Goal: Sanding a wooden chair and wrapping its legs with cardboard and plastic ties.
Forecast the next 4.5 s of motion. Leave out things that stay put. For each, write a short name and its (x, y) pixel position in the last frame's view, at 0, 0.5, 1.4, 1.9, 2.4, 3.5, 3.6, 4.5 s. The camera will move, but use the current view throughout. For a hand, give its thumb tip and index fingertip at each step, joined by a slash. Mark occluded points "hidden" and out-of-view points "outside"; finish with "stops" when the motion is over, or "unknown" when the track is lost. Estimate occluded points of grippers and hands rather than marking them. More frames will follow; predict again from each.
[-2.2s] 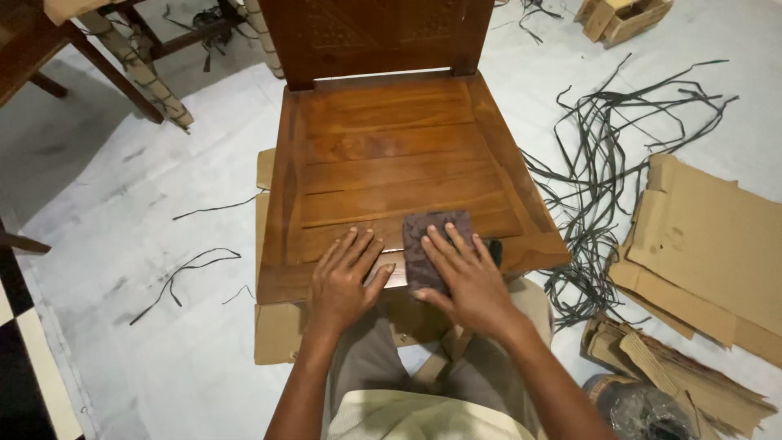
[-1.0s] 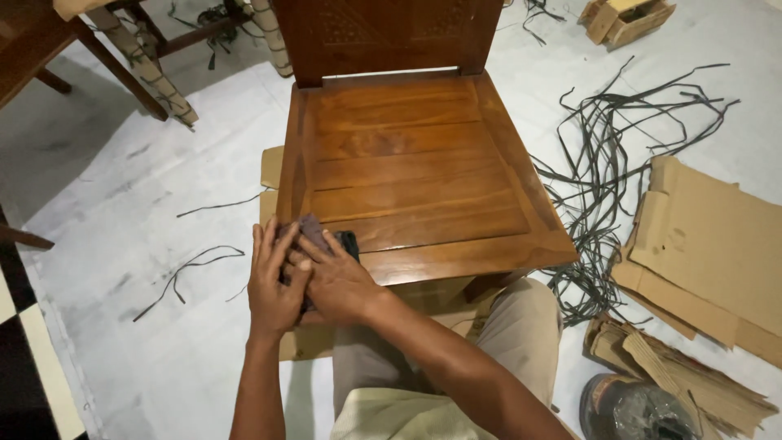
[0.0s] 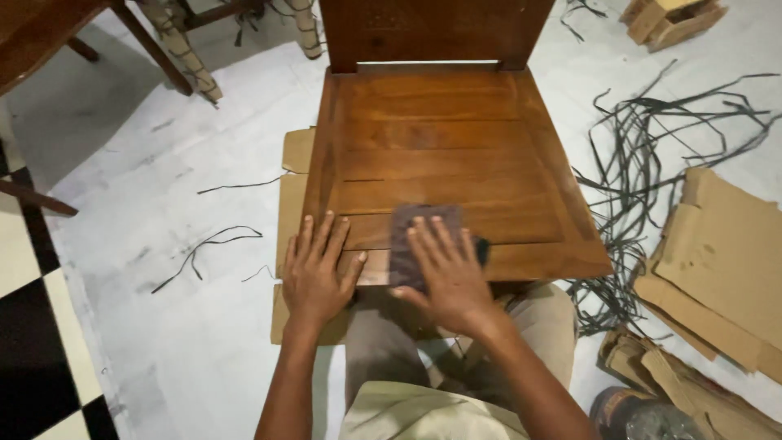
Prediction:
purple-gray cloth with dark sanding pad: (428, 246) (374, 211) (508, 216) (526, 196) (526, 195) (508, 164) (494, 174) (461, 204)
left hand: (363, 256)/(348, 222) (356, 254)/(337, 219) (356, 257)/(341, 227) (354, 258)/(339, 228) (352, 259)/(337, 229) (357, 264)/(340, 232) (346, 254)/(311, 220) (332, 249)/(291, 229)
right hand: (397, 294)/(410, 232) (357, 246)/(357, 204) (470, 237)/(498, 201) (486, 216)/(512, 182) (488, 212)/(510, 178) (484, 198)/(489, 154) (472, 216)/(473, 163) (462, 242)/(442, 201)

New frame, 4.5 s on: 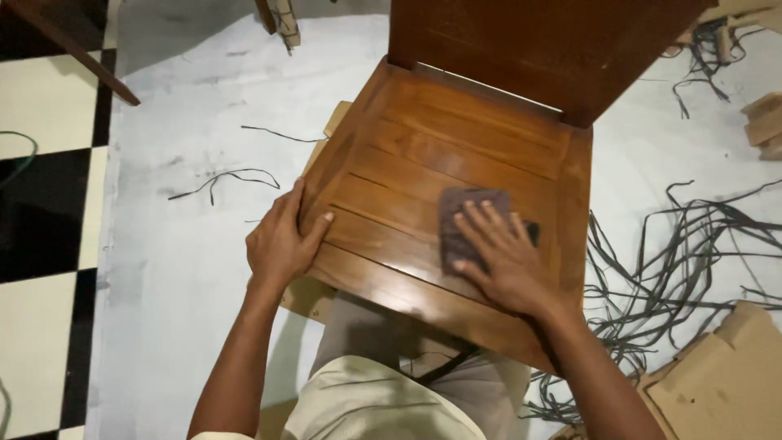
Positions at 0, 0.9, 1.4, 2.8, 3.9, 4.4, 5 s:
purple-gray cloth with dark sanding pad: (477, 230) (369, 173) (524, 175) (467, 127) (561, 177) (661, 158) (591, 146)
left hand: (329, 218)/(302, 182) (347, 247)/(315, 204) (439, 183)/(444, 144) (430, 172)/(424, 137) (494, 174)/(500, 144) (515, 182)/(520, 151) (518, 183)/(524, 152)
right hand: (460, 268)/(459, 219) (345, 211)/(350, 163) (485, 195)/(509, 158) (431, 143)/(452, 108) (527, 190)/(546, 165) (672, 163)/(656, 149) (561, 158)/(593, 135)

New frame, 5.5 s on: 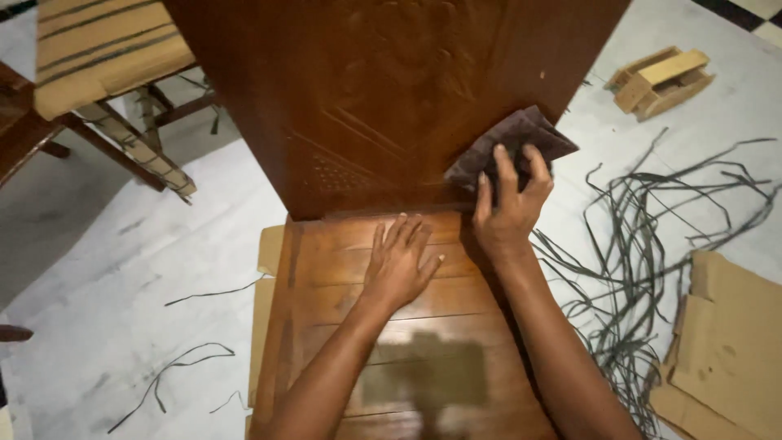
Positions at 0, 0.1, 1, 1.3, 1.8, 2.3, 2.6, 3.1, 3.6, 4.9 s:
purple-gray cloth with dark sanding pad: (510, 150) (484, 161) (447, 187) (463, 196) (410, 195) (352, 191) (324, 204) (470, 154) (557, 103) (384, 139)
left hand: (436, 257)/(429, 226) (436, 256)/(428, 225) (415, 243)/(398, 208) (366, 247)/(352, 217) (362, 241)/(317, 211) (346, 239)/(297, 217) (347, 248)/(299, 222) (382, 261)/(346, 216) (382, 261)/(346, 219) (381, 260)/(347, 213)
right hand: (477, 175)/(491, 150) (457, 187)/(459, 164) (423, 219)/(426, 185) (434, 229)/(443, 192) (387, 228)/(377, 199) (346, 224)/(322, 203) (333, 228)/(296, 219) (420, 188)/(440, 146) (484, 135)/(538, 90) (356, 184)/(340, 147)

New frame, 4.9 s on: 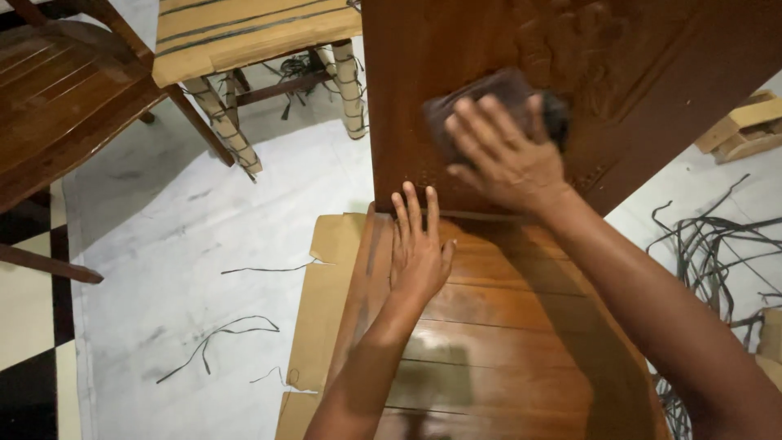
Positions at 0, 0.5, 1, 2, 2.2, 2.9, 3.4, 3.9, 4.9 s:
purple-gray cloth with dark sanding pad: (491, 120) (436, 42) (550, 56) (704, 61) (722, 51) (710, 63) (704, 77) (732, 21) outside
left hand: (451, 244)/(430, 190) (451, 243)/(428, 193) (444, 243)/(424, 191) (449, 245)/(422, 198) (451, 245)/(425, 197) (450, 243)/(422, 196) (451, 247)/(428, 197) (427, 268)/(406, 228) (417, 264)/(390, 231)
right hand: (451, 161)/(448, 121) (385, 102)/(380, 38) (468, 98)/(502, 30) (603, 97)/(672, 38) (628, 71)/(714, 12) (614, 78)/(701, 21) (606, 106)/(673, 49) (609, 59)/outside outside

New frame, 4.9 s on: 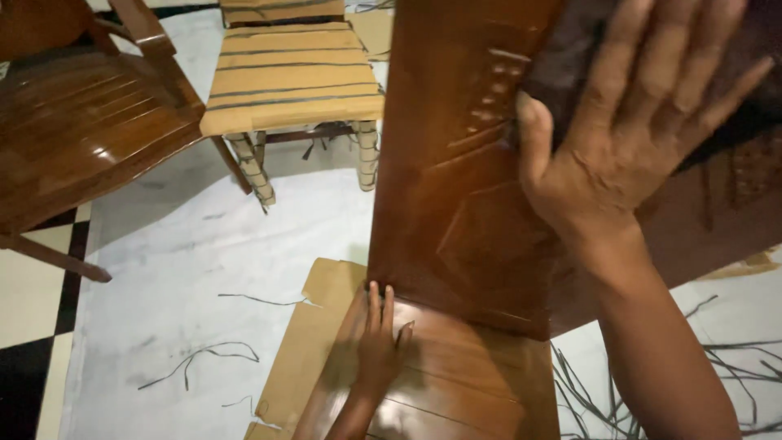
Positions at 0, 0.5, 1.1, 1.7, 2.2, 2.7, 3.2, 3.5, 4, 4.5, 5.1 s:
purple-gray cloth with dark sanding pad: (648, 71) (422, 144) (727, 149) (504, 179) (548, 242) (542, 285) (469, 267) (421, 273) (490, 318) (568, 373) (577, 397)
left hand: (411, 326)/(390, 289) (409, 335)/(387, 296) (412, 340)/(393, 300) (413, 341)/(393, 299) (403, 332)/(391, 296) (435, 267)/(431, 243) (410, 249)/(398, 226) (402, 251)/(394, 235) (490, 307)/(492, 286) (509, 391)/(512, 340) (463, 434)/(471, 383)
right hand: (526, 84)/(630, 8) (353, 206)/(355, 143) (565, 186)/(715, 124) (423, 215)/(456, 166) (520, 256)/(512, 234) (537, 298)/(536, 274) (440, 272)/(453, 241) (394, 313)/(392, 268) (449, 347)/(454, 306) (531, 381)/(555, 344) (537, 402)/(561, 362)

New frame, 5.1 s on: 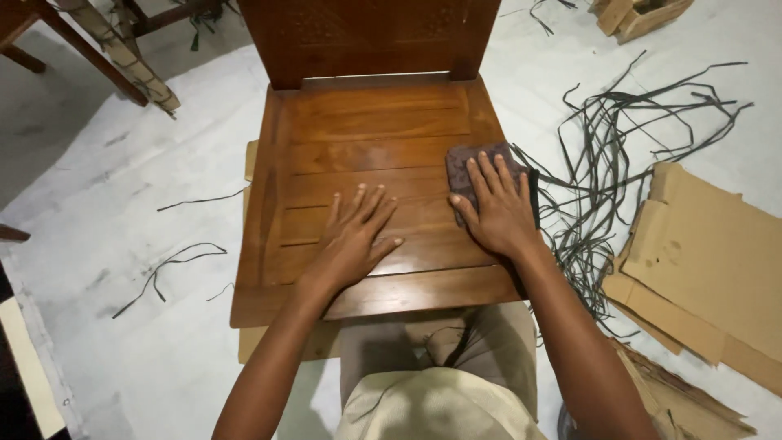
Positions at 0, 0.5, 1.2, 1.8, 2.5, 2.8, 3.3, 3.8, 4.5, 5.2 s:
purple-gray cloth with dark sanding pad: (487, 183) (366, 171) (346, 210) (489, 215) (329, 224) (295, 264) (451, 263) (528, 236) (533, 227) (540, 225)
left hand: (399, 242)/(396, 201) (322, 253)/(307, 219) (329, 252)/(310, 209) (405, 257)/(399, 214) (302, 259)/(286, 234) (318, 269)/(303, 240) (410, 289)/(399, 249) (497, 297)/(511, 241) (495, 294)/(514, 240) (480, 282)/(511, 236)
right hand: (456, 199)/(470, 163) (336, 197)/(347, 158) (327, 240)/(321, 197) (464, 235)/(474, 194) (309, 262)/(308, 213) (321, 286)/(314, 239) (432, 313)/(432, 259) (516, 246)/(535, 217) (531, 236)/(544, 209) (542, 235)/(553, 209)

